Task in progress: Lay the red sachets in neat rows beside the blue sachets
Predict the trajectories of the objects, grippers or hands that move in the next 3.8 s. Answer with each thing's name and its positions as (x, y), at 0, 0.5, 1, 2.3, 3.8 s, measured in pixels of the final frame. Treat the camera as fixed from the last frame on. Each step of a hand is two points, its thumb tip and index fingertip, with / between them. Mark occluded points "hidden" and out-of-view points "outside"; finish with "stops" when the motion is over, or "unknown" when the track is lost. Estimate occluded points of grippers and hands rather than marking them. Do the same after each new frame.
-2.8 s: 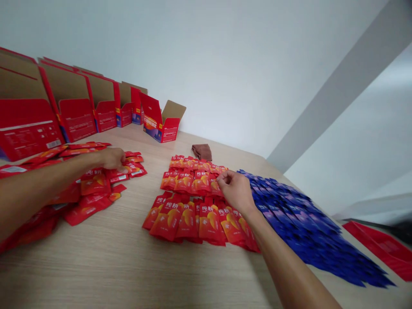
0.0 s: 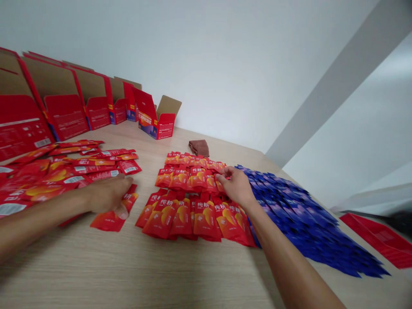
red sachet: hidden (108, 200) (180, 212) (182, 218) (182, 218)
red sachet: hidden hidden (127, 171) (129, 164) (203, 159)
right hand: (218, 175)/(219, 177) (216, 191)/(215, 190) (183, 242)/(178, 230) (200, 241)/(189, 234) (228, 228)/(221, 225)

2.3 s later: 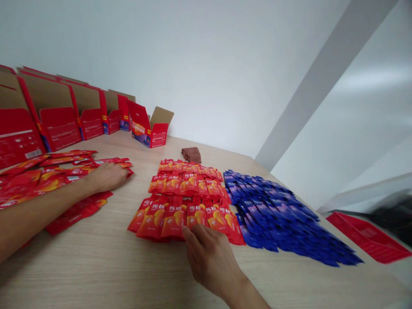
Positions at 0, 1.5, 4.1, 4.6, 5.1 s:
red sachet: (124, 172) (194, 165) hidden hidden hidden
red sachet: hidden (143, 159) (136, 160) (136, 155) (142, 137)
left hand: (124, 174)/(118, 180) (188, 165)/(190, 163) (144, 161)/(139, 155) (128, 159)/(130, 159) (139, 140)/(142, 133)
right hand: (192, 241)/(181, 235) (217, 225)/(210, 224) (219, 226)/(214, 223) (217, 228)/(210, 224) (218, 222)/(211, 220)

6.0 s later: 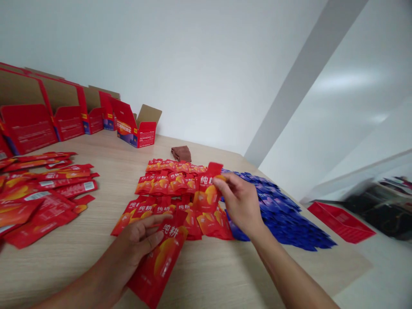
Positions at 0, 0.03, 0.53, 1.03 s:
red sachet: (208, 188) (209, 185) (195, 179) (192, 181)
red sachet: (160, 257) (160, 257) (155, 245) (145, 225)
left hand: (176, 230)/(175, 216) (176, 229)/(173, 216) (163, 222)/(161, 210) (155, 207)/(145, 196)
right hand: (211, 180)/(209, 186) (210, 174)/(211, 181) (195, 171)/(199, 171) (157, 199)/(167, 213)

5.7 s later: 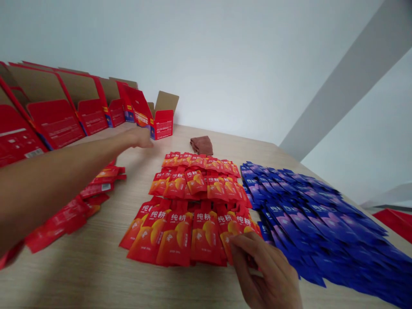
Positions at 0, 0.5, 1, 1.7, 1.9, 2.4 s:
red sachet: hidden hidden (157, 148) (177, 186) stops
red sachet: hidden hidden hidden hidden (116, 174) (118, 158)
right hand: (238, 247)/(230, 245) (229, 246)/(220, 245) (229, 246)/(220, 246) (231, 246)/(223, 248) (230, 245)/(224, 248) (243, 242)/(233, 243)

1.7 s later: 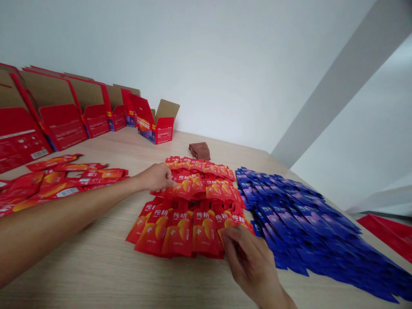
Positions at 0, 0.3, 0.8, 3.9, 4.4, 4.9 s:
red sachet: hidden (121, 175) (124, 160) (220, 228) stops
red sachet: hidden hidden hidden (105, 177) (147, 186) (198, 197)
left hand: (175, 182)/(166, 186) (117, 177)/(126, 171) (125, 160)/(127, 164) (114, 160)/(114, 159) unknown
right hand: (228, 237)/(220, 237) (227, 235)/(221, 237) (237, 232)/(229, 232) (221, 215)/(228, 209) (235, 209)/(237, 209) (249, 200)/(245, 206)

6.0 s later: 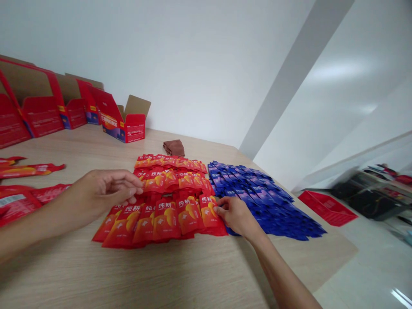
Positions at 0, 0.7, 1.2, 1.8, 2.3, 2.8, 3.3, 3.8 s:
red sachet: (51, 191) (77, 180) (96, 172) (122, 228) (119, 231) stops
red sachet: hidden hidden hidden outside outside (30, 204) (119, 219) (138, 211)
right hand: (215, 208)/(214, 209) (215, 200)/(216, 205) (216, 198)/(214, 202) (213, 201)/(212, 205) (214, 202)/(213, 206) (213, 202)/(212, 208) (142, 233)/(145, 201) (150, 224)/(170, 186)

